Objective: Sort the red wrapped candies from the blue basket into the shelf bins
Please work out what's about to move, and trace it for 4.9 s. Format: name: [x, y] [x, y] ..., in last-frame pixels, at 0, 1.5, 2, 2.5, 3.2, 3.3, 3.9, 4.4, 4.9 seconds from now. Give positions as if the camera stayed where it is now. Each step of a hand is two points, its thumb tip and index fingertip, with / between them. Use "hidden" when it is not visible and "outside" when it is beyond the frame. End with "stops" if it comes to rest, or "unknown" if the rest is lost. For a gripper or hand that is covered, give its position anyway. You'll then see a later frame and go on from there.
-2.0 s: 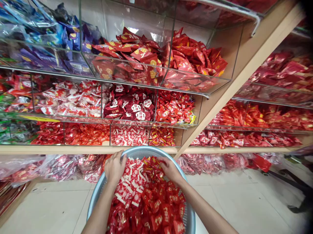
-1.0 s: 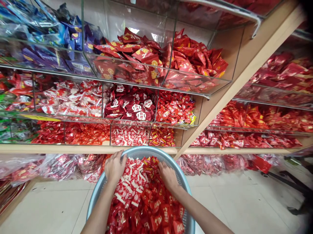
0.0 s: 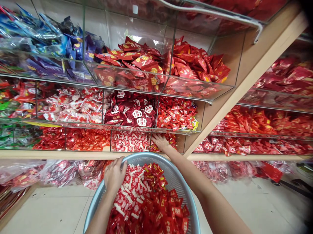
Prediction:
handful of red and gold candies: hidden hidden [159, 166] [151, 166] [154, 167] [150, 168] [159, 161] [159, 169] [156, 167]
right hand: [158, 141]/[150, 137] [163, 145]/[163, 144] [155, 168]/[158, 167] [152, 168]/[150, 163] [152, 169]/[150, 161] [149, 168]/[147, 162] [153, 160]/[154, 154] [157, 171]/[156, 163] [153, 168]/[154, 164]

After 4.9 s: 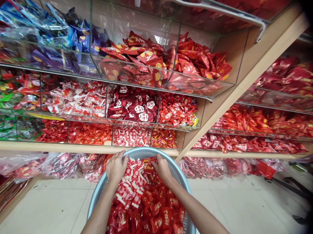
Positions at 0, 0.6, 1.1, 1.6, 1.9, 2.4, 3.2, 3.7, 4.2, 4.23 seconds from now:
handful of red and gold candies: [156, 161] [162, 136] hidden hidden hidden hidden hidden hidden hidden hidden
right hand: [153, 162]/[153, 159] [157, 142]/[161, 135] [157, 144]/[157, 137] [157, 145]/[157, 140] [155, 147]/[157, 143] [154, 147]/[157, 145] [155, 142]/[157, 144] [154, 146]/[155, 146] [151, 146]/[153, 146] [152, 146]/[153, 146]

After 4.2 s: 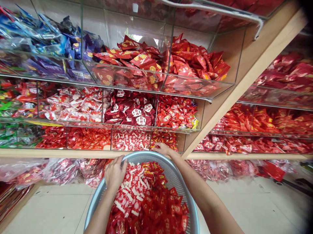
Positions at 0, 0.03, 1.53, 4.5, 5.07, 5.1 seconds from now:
handful of red and gold candies: hidden hidden [159, 168] [166, 175] [163, 181] [163, 180]
right hand: [152, 150]/[154, 149] [152, 150]/[154, 149] [153, 161]/[156, 166] [160, 162]/[157, 169] [162, 174]/[161, 170] [162, 176]/[161, 169]

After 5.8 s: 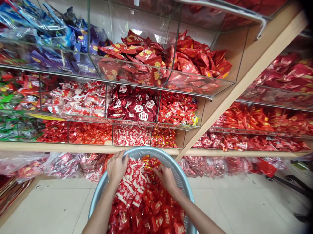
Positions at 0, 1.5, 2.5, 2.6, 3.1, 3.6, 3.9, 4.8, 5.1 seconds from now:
handful of red and gold candies: [159, 171] [164, 170] [159, 135] [159, 135] hidden hidden hidden hidden hidden
right hand: [155, 168]/[159, 176] [165, 169]/[161, 166] [157, 146]/[154, 135] [157, 146]/[153, 136] [158, 144]/[154, 139] [161, 136]/[159, 133] [167, 132]/[168, 132] [160, 170]/[162, 172] [157, 171]/[160, 173]

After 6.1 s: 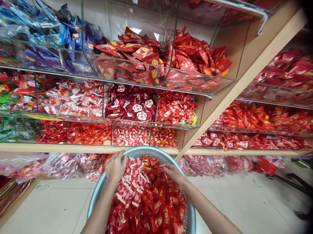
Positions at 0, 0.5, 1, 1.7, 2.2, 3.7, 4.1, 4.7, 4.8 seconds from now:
handful of red and gold candies: [162, 167] [159, 166] [163, 165] [166, 175] [160, 167] [152, 166] [158, 164] [150, 166] [149, 165]

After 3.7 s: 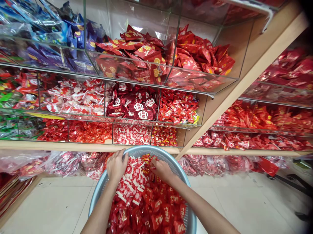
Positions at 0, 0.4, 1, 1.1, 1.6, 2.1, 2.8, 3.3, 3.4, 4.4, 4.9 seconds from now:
handful of red and gold candies: [153, 165] [159, 163] [151, 165] [150, 164] [148, 164] [159, 138] [156, 135] hidden hidden hidden hidden
right hand: [154, 168]/[151, 165] [156, 163]/[155, 165] [148, 170]/[150, 162] [147, 171]/[148, 163] [147, 170]/[144, 162] [158, 140]/[158, 136] [151, 141]/[152, 133] [150, 143]/[151, 135] [150, 143]/[151, 136] [157, 133]/[156, 131] [164, 139]/[164, 139]

